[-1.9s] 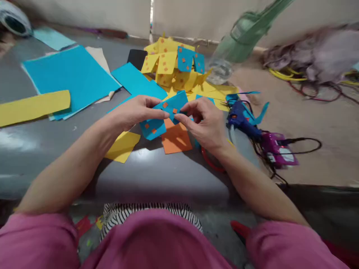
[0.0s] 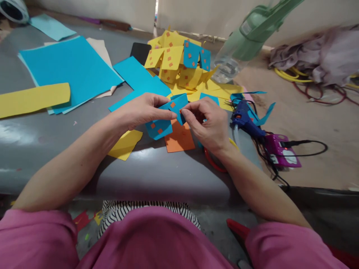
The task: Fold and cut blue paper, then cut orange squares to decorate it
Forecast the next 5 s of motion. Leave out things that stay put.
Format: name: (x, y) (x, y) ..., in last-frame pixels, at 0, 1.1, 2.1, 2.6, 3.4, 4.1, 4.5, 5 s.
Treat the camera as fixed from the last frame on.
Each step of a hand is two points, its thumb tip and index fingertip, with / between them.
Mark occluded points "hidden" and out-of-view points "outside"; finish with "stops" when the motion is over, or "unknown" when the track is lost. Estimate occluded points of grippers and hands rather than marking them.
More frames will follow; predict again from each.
folded blue paper with orange squares: (168, 115) (172, 111) (170, 111) (184, 90) (192, 85) (164, 105) (163, 109) (161, 113)
left hand: (180, 116)/(175, 117) (183, 114)/(178, 113) (178, 114)/(176, 112) (181, 102)/(176, 108) (176, 72)/(169, 88) (170, 104)/(160, 108) (168, 111)/(161, 108) (166, 109)/(161, 108)
right hand: (181, 109)/(182, 115) (182, 108)/(185, 110) (185, 107)/(187, 101) (200, 92)/(204, 95) (205, 94)/(208, 95) (190, 124)/(188, 125) (190, 127)/(187, 127) (246, 132)/(247, 119)

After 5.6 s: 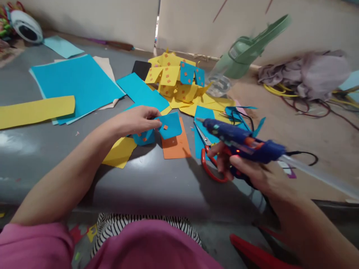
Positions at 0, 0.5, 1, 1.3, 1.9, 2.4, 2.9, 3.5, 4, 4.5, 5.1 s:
folded blue paper with orange squares: (162, 127) (163, 128) (162, 128) (162, 128) (164, 127) (159, 124) (160, 125) (161, 127) (167, 132) (175, 124) (175, 124)
blue hot glue gun: (238, 140) (208, 147) (205, 147) (204, 147) (227, 134) (232, 136) stops
small orange paper piece: hidden hidden hidden hidden hidden hidden hidden (185, 141) (182, 142) (182, 140) (182, 132)
left hand: (164, 127)/(162, 126) (163, 129)/(161, 127) (162, 127)/(162, 128) (163, 127)/(163, 129) (163, 128)/(162, 128) (159, 124)/(156, 123) (159, 126)/(157, 124) (161, 128)/(158, 126) (172, 125)/(172, 124) (181, 140)/(178, 144) (181, 136)/(178, 138)
right hand: (225, 153)/(212, 151) (199, 157)/(198, 166) unknown

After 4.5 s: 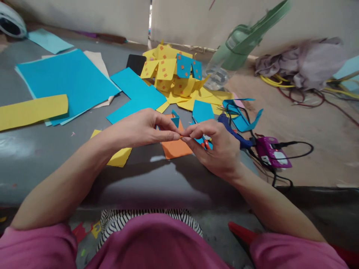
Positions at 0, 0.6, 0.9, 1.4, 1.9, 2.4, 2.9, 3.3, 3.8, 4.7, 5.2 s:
scissors with red and yellow handles: (206, 144) (206, 144) (206, 144) (206, 144) (206, 144) (206, 144) (206, 144) (206, 144) (206, 144) (221, 151) (211, 153)
small orange paper piece: (181, 136) (181, 128) (181, 128) (182, 130) (182, 131) (182, 131) (180, 125) (182, 127) (182, 128) (182, 113) (182, 110)
left hand: (181, 136)/(177, 140) (180, 132)/(178, 134) (181, 131)/(178, 132) (181, 129)/(183, 130) (180, 134)/(189, 125) (182, 134)/(183, 133) (182, 127)/(177, 127) (183, 128)/(179, 130) (185, 131)/(179, 131) (183, 114)/(178, 116) (183, 111)/(177, 114)
right hand: (182, 137)/(187, 138) (186, 136)/(190, 140) (187, 136)/(189, 141) (182, 133)/(189, 134) (182, 132)/(202, 130) (183, 130)/(202, 129) (215, 156)/(217, 143) (223, 161)/(221, 145) (232, 158)/(235, 150) (216, 183)/(210, 167) unknown

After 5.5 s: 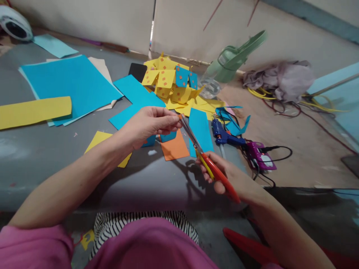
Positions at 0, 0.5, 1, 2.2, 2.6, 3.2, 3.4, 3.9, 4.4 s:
folded blue paper with orange squares: (164, 137) (164, 137) (164, 137) (164, 137) (164, 137) (164, 137) (164, 137) (163, 132) (165, 123)
scissors with red and yellow handles: (203, 155) (202, 153) (201, 153) (214, 154) (210, 161) stops
small orange paper piece: (181, 117) (181, 116) (181, 118) (182, 126) (182, 125) hidden hidden hidden hidden
left hand: (184, 116)/(179, 123) (183, 117)/(179, 123) (184, 118)/(179, 124) (183, 122)/(180, 125) (180, 120)/(179, 123) (171, 113)/(167, 114) (167, 112)/(161, 114) (162, 129)/(160, 128) (166, 122)/(161, 123)
right hand: (202, 185)/(198, 167) (198, 171)/(198, 164) (198, 174)/(198, 164) (205, 144)/(202, 141) (181, 125)/(182, 129) (196, 152)/(196, 152) (195, 151)/(196, 152) (195, 151)/(196, 152) (195, 143)/(196, 146)

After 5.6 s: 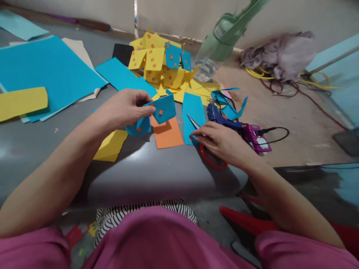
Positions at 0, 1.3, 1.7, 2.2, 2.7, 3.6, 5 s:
folded blue paper with orange squares: (156, 112) (158, 113) (160, 114) (162, 111) (165, 109) (164, 104) (173, 83)
small orange paper piece: hidden hidden (176, 122) (175, 117) (175, 115) (176, 108) (175, 107)
left hand: (157, 110)/(153, 112) (158, 113)/(154, 113) (160, 112)/(155, 114) (161, 109)/(158, 112) (165, 110)/(162, 111) (163, 103)/(160, 106) (179, 97)/(174, 104)
right hand: (196, 137)/(191, 137) (186, 146)/(188, 148) (173, 123)/(181, 119) (172, 116)/(184, 115) (172, 113)/(192, 115) (182, 106)/(187, 117) (193, 91)/(192, 94)

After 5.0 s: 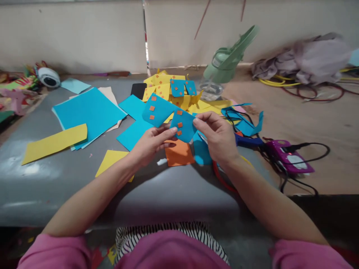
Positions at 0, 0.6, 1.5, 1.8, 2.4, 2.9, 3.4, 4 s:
folded blue paper with orange squares: (172, 118) (164, 116) (165, 116) (167, 117) (177, 118) (176, 146) (171, 146) hidden
small orange paper piece: (179, 133) (177, 130) (175, 125) (180, 128) (189, 131) (191, 140) (180, 133) hidden
left hand: (179, 127)/(178, 130) (173, 119)/(172, 125) (174, 117)/(173, 125) (177, 122)/(178, 129) (179, 147)/(178, 142) (179, 138)/(173, 138) (171, 140)/(165, 132) unknown
right hand: (192, 119)/(193, 121) (183, 133)/(171, 129) (203, 118)/(197, 125) (198, 115)/(196, 115) (200, 120)/(197, 118) (183, 125)/(184, 120) (203, 133)/(207, 138) (207, 143)/(205, 146)

